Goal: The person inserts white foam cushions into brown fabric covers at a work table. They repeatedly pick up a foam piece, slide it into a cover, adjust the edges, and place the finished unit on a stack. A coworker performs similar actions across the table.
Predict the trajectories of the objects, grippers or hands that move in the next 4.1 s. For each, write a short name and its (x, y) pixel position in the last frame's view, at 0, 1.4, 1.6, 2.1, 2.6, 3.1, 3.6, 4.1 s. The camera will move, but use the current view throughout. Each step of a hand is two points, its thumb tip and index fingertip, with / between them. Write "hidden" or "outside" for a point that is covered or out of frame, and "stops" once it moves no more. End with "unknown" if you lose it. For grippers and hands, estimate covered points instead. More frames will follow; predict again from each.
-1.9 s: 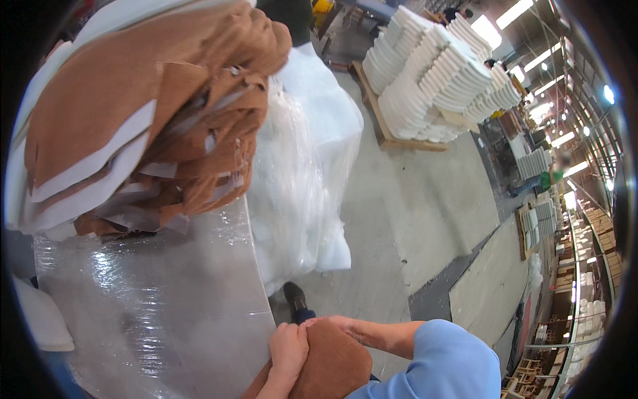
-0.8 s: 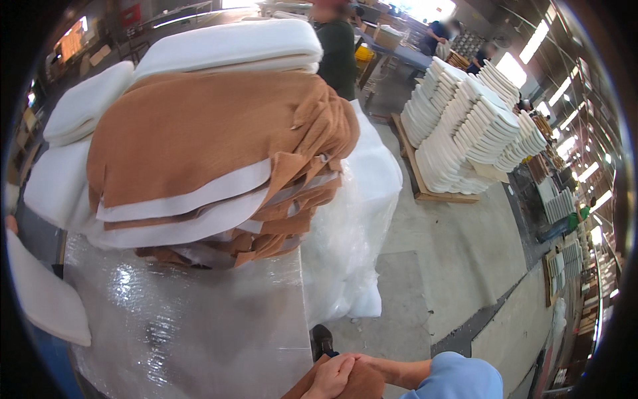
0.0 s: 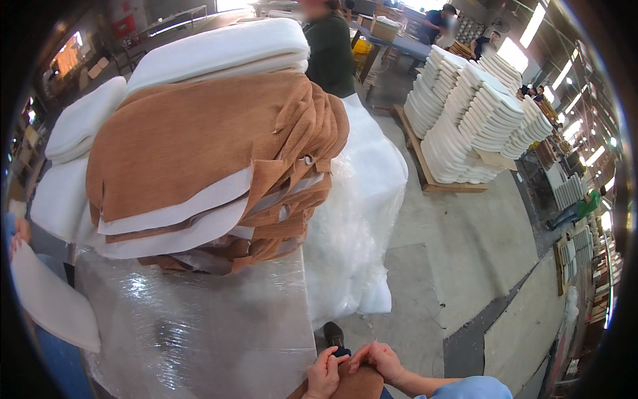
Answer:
cushion in brown fabric cover: (351, 386) (303, 397) outside outside outside (208, 384) outside outside
left hand: (334, 356)/(338, 348) outside outside outside outside (166, 394)/(189, 369) (246, 395)/(262, 391) outside
right hand: (378, 336)/(357, 359) (347, 321)/(332, 339) (352, 322)/(333, 337) outside outside outside outside/(337, 366) outside/(322, 390)

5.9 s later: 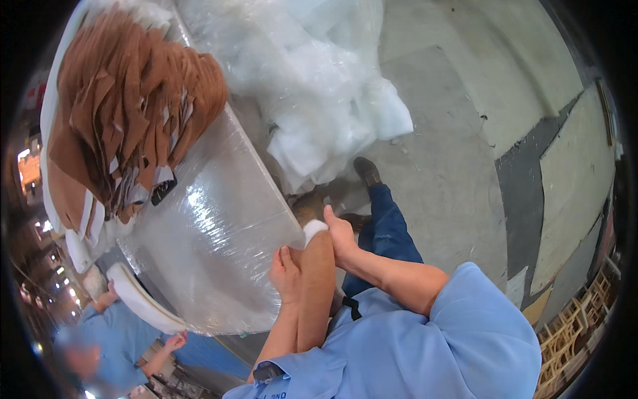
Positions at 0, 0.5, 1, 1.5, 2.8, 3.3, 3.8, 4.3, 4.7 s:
cushion in brown fabric cover: (315, 284) (313, 286) (311, 289) (308, 288) (367, 280) (379, 279) (379, 273) (365, 271) (337, 277)
left hand: (283, 247)/(290, 251) (302, 217)/(321, 225) (323, 225)/(315, 226) (329, 230)/(319, 230) (368, 219)/(355, 225) (351, 219)/(351, 217) (359, 219)/(360, 217) (349, 215)/(347, 217) (345, 220)/(334, 226)
right hand: (327, 205)/(317, 225) (329, 234)/(325, 234) (327, 224)/(328, 228) (339, 221)/(328, 229) (376, 195)/(360, 207) (370, 198)/(360, 212) (361, 199)/(354, 214) (348, 200)/(346, 216) (345, 202)/(341, 216)

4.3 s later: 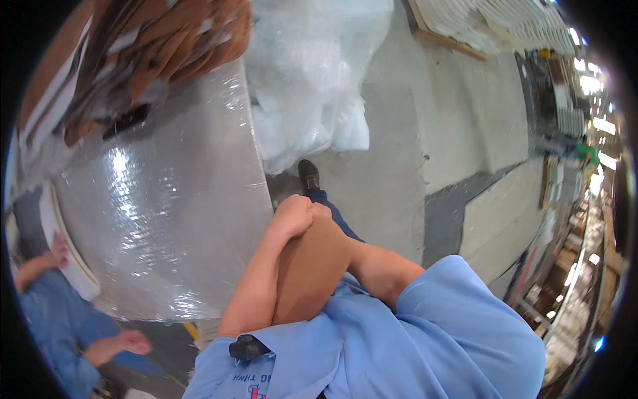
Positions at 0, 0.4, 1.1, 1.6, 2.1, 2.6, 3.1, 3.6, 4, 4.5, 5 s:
cushion in brown fabric cover: (311, 269) (284, 272) (280, 272) (262, 268) (277, 264) (270, 260) (266, 259) (267, 256) (262, 294) (241, 290) (245, 287)
left hand: (312, 210)/(306, 212) (305, 214)/(292, 218) (260, 254)/(246, 239) (218, 254)/(220, 254) (242, 275)/(236, 273) (231, 292)/(237, 289) (220, 293)/(230, 295) (222, 288)/(227, 290) (256, 355)/(261, 339) (230, 357)/(228, 335) (226, 353)/(226, 332)
right hand: (307, 197)/(300, 212) (303, 198)/(296, 211) (287, 204)/(275, 203) (236, 233)/(219, 213) (260, 237)/(252, 221) (220, 216)/(232, 210) (203, 205)/(213, 203) (203, 211)/(213, 211) (222, 210)/(226, 208) (207, 173)/(221, 203) (225, 180)/(235, 203)

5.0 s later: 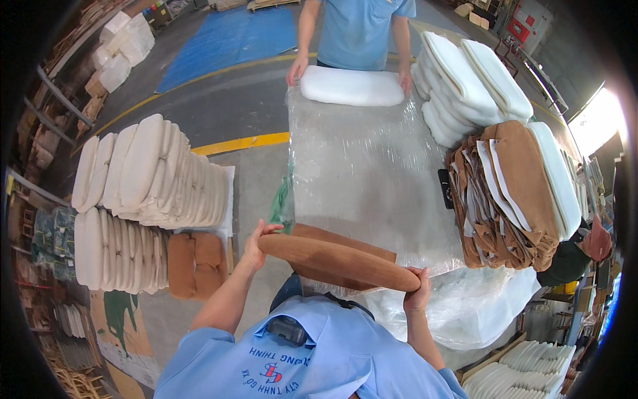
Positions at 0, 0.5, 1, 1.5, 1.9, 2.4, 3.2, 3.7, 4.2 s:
cushion in brown fabric cover: (339, 261) (339, 266) (335, 271) (335, 280) (336, 285) (330, 281) (340, 287) (341, 281) (334, 288)
left hand: (259, 216)/(280, 225) (265, 237)/(277, 240) (266, 253)/(277, 248) (283, 245)/(286, 244) (317, 249)/(311, 243) (324, 242)/(317, 244) (333, 234)/(323, 240) (285, 246)/(284, 238) (279, 266)/(269, 261)
right hand: (430, 267)/(407, 268) (419, 275)/(404, 275) (412, 272)/(404, 270) (398, 265)/(401, 266) (368, 265)/(375, 258) (355, 254)/(363, 257) (369, 242)/(368, 248) (413, 250)/(413, 254) (394, 279)/(392, 294)

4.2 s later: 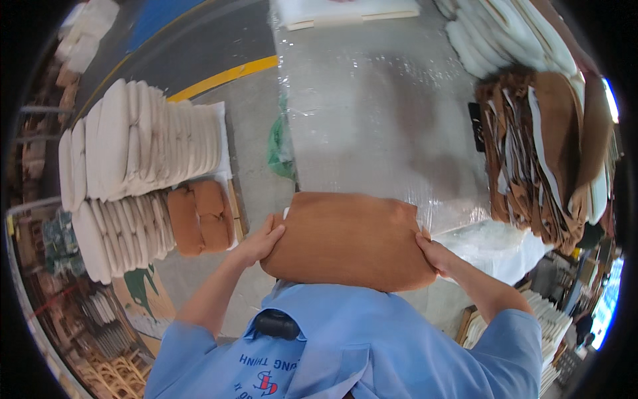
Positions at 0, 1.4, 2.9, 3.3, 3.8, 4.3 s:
cushion in brown fabric cover: (349, 242) (350, 227) (346, 228) (350, 225) (351, 228) (345, 221)
left hand: (283, 225)/(272, 215) (330, 261)/(357, 228) (364, 202)/(364, 190) (379, 198)/(366, 189) (379, 192)/(367, 186) (343, 176)/(334, 170)
right hand: (416, 232)/(412, 245) (419, 248)/(429, 236) (382, 215)/(387, 208) (386, 199)/(385, 202) (388, 195)/(387, 194) (387, 204)/(388, 202)

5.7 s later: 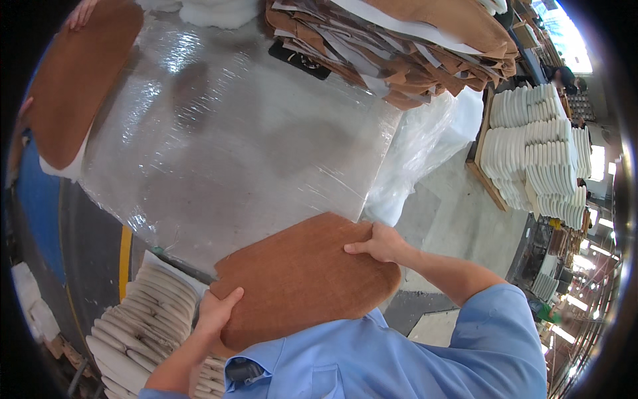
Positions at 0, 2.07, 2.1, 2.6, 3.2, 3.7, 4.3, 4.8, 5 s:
cushion in brown fabric cover: (302, 281) (281, 256) (284, 255) (280, 243) (279, 238) (297, 241) (300, 239) (300, 246) (300, 244)
left hand: (240, 290)/(233, 286) (200, 267)/(210, 256) (197, 270)/(202, 254) (243, 289)/(227, 275) (249, 288)/(241, 274) (315, 283)/(300, 272) (317, 283)/(309, 274) (319, 288)/(312, 278) (313, 294)/(314, 279)
right hand: (346, 249)/(370, 234) (378, 175)/(346, 186) (378, 171)/(347, 180) (304, 193)/(320, 156) (279, 229)/(269, 186) (292, 240)/(258, 220) (289, 225)/(256, 216) (320, 270)/(289, 260) (320, 273)/(290, 263)

